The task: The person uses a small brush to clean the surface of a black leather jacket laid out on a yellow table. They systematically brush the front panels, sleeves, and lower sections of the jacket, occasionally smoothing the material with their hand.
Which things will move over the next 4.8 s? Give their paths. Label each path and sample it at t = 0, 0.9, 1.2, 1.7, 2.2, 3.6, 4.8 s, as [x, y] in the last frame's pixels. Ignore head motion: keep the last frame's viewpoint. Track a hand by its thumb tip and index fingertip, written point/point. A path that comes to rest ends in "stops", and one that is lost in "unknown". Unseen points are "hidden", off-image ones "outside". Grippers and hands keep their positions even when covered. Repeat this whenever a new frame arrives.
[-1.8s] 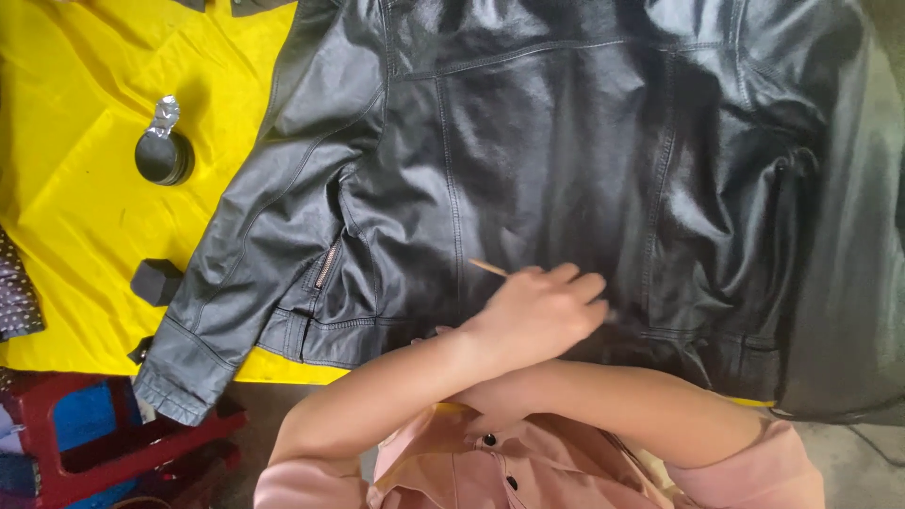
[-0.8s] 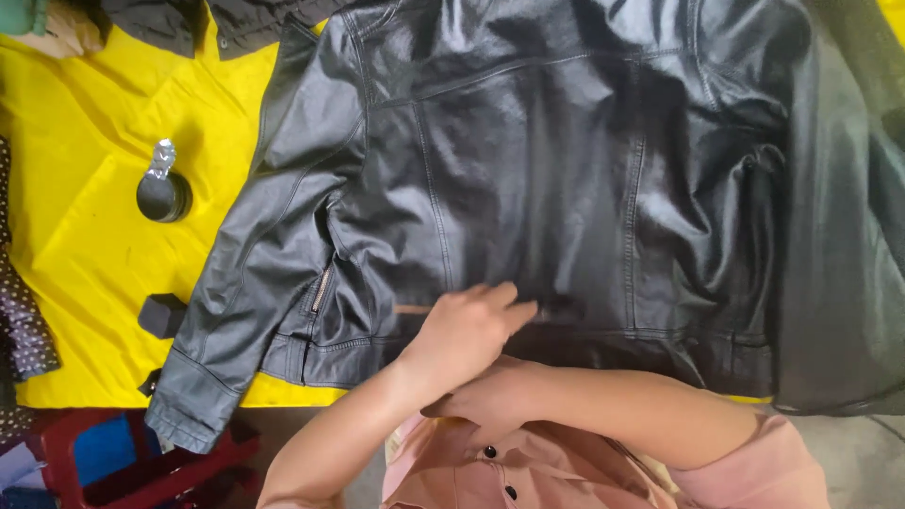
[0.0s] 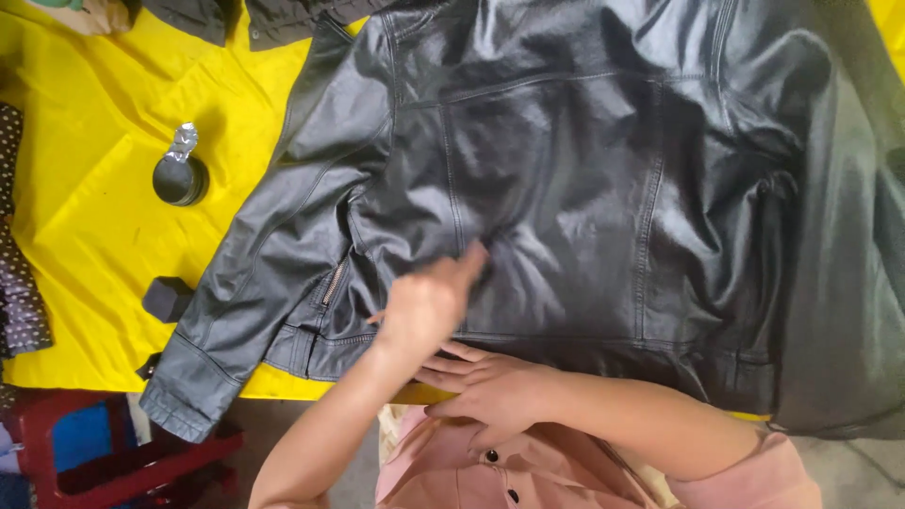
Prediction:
small wooden-handled brush with dark tip: [441, 274] [402, 324] [421, 279] [417, 303] [421, 321] [431, 289] [410, 259]
left hand: [453, 279]/[479, 248] [425, 336]/[450, 314] [433, 284]/[457, 262] [447, 313]/[469, 292] [466, 369]/[467, 324] [442, 294]/[474, 274] [428, 256]/[443, 230]
right hand: [475, 454]/[432, 419] [470, 454]/[413, 417] stops

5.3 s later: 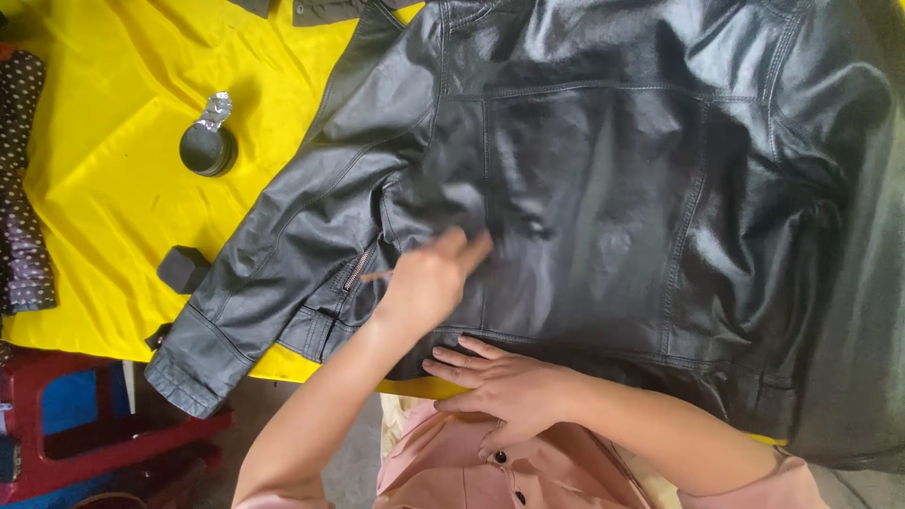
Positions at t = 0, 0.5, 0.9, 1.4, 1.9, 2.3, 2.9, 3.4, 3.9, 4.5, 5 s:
small wooden-handled brush with dark tip: [447, 253] [419, 298] [438, 219] [473, 237] [479, 226] [479, 194] [451, 215] [442, 207] [450, 177] [457, 233] [504, 225]
left hand: [453, 268]/[486, 238] [429, 302]/[463, 289] [446, 226]/[467, 190] [496, 242]/[512, 239] [496, 235]/[527, 211] [503, 187]/[501, 193] [464, 211]/[485, 198] [463, 208]/[482, 197] [469, 171]/[476, 173] [476, 233]/[495, 227] [524, 224]/[515, 240]
right hand: [481, 459]/[433, 407] [483, 455]/[432, 408] [481, 456]/[430, 406] [474, 401]/[445, 325] [478, 407]/[446, 327] [479, 404]/[445, 329] [475, 410]/[445, 331] [479, 408]/[444, 330] [481, 411]/[444, 330] [474, 410]/[443, 329] [481, 414]/[443, 328]

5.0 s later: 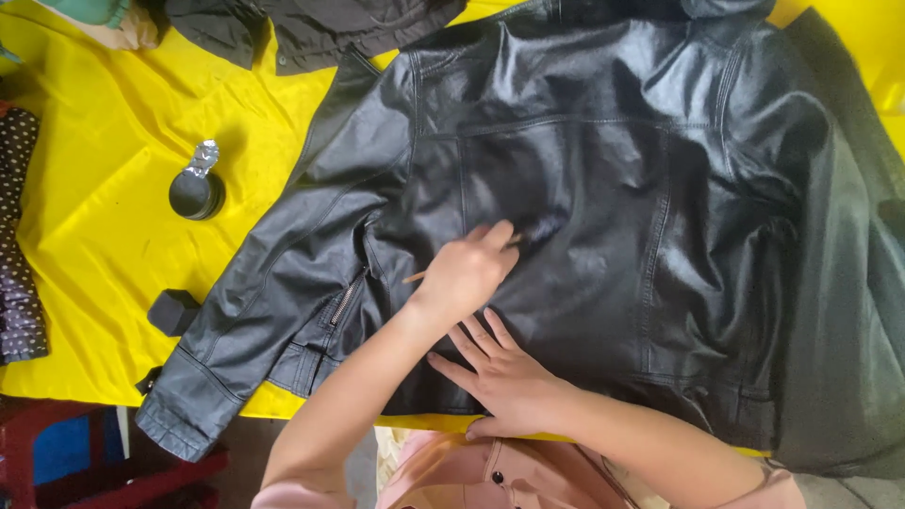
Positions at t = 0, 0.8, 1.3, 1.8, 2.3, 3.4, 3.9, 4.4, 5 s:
small wooden-handled brush with dark tip: [482, 252] [465, 236] [461, 178] [395, 256] [408, 218] [412, 230] [468, 210] [483, 194] [427, 197]
left hand: [501, 250]/[493, 266] [491, 241]/[506, 233] [487, 171]/[489, 173] [410, 259]/[438, 252] [428, 216]/[441, 203] [428, 228]/[448, 221] [496, 199]/[510, 183] [494, 172]/[497, 167] [435, 178]/[439, 173]

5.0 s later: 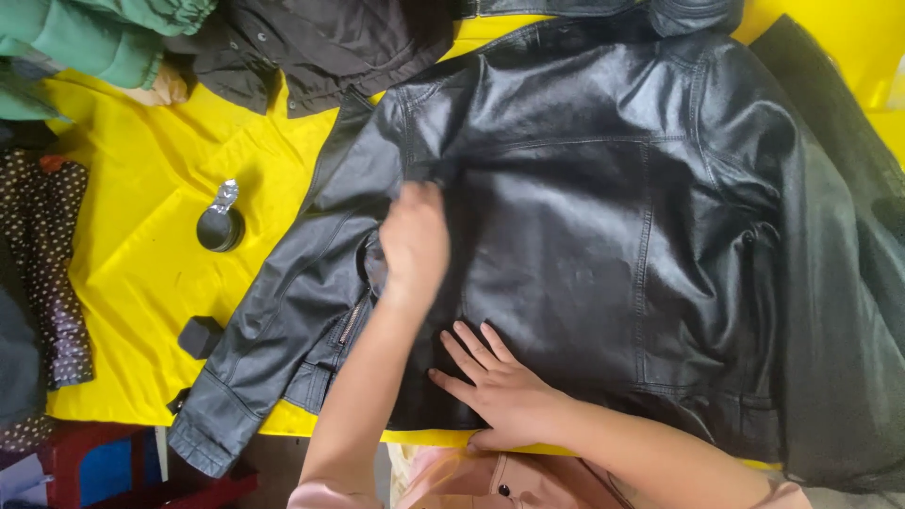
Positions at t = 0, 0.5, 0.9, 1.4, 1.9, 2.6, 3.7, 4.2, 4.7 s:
small wooden-handled brush with dark tip: [417, 222] [367, 363] [349, 359] [323, 399] [381, 452] [325, 456] [496, 442] [598, 438] [568, 430]
left hand: [423, 204]/[427, 199] [377, 355]/[383, 341] [347, 365]/[347, 347] [329, 403]/[328, 384] [390, 468]/[387, 422] [331, 455]/[333, 427] [483, 444]/[491, 439] [415, 399]/[420, 380] [434, 387]/[436, 358]
right hand: [474, 449]/[430, 374] [465, 449]/[424, 379] [634, 424]/[618, 356] [632, 433]/[619, 405] [543, 400]/[528, 389] [541, 402]/[528, 392] [526, 440]/[524, 439] [604, 453]/[596, 430] [580, 445]/[553, 418]

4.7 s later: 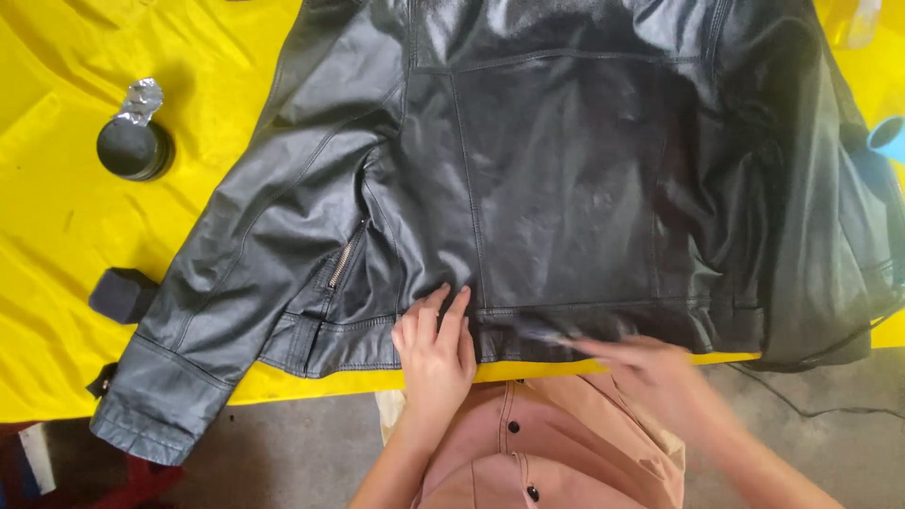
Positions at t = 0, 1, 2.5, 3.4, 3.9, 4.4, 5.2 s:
small wooden-handled brush with dark tip: [594, 351] [621, 356] [421, 308] [419, 305] [404, 222] [433, 124] [499, 115]
left hand: [461, 322]/[465, 291] [467, 321]/[475, 292] [429, 310]/[454, 319] [427, 308]/[451, 318] [406, 235]/[393, 184] [420, 138]/[450, 103] [511, 97]/[516, 83]
right hand: [607, 363]/[577, 342] [636, 375]/[608, 351] [693, 393]/[664, 374] [678, 351]/[652, 342] [676, 351]/[656, 330] [523, 305]/[503, 249] [551, 244]/[535, 182]

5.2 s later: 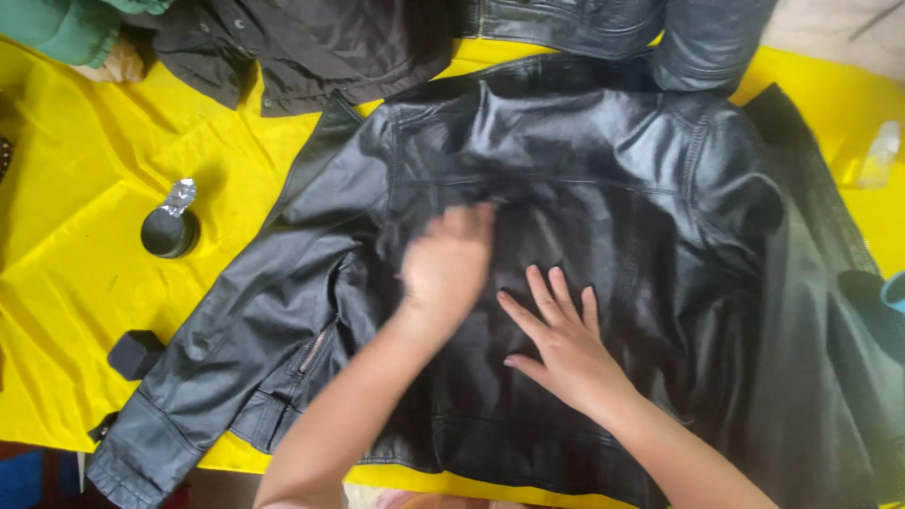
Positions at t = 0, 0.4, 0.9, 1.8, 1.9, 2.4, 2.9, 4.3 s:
small wooden-handled brush with dark tip: [464, 238] [486, 250] [535, 236] [518, 175] [519, 179] [535, 175] [548, 175] [379, 195]
left hand: [477, 222]/[482, 210] [479, 256]/[499, 214] [540, 240]/[544, 218] [528, 179]/[545, 189] [531, 182]/[548, 190] [550, 178]/[566, 186] [562, 179]/[581, 188] [389, 192]/[410, 190]
right hand: [510, 362]/[501, 298] [611, 262]/[623, 214] [604, 257]/[664, 190] [603, 257]/[673, 186] [603, 258]/[671, 186] [604, 256]/[658, 186] [603, 259]/[599, 217] [605, 258]/[600, 217]

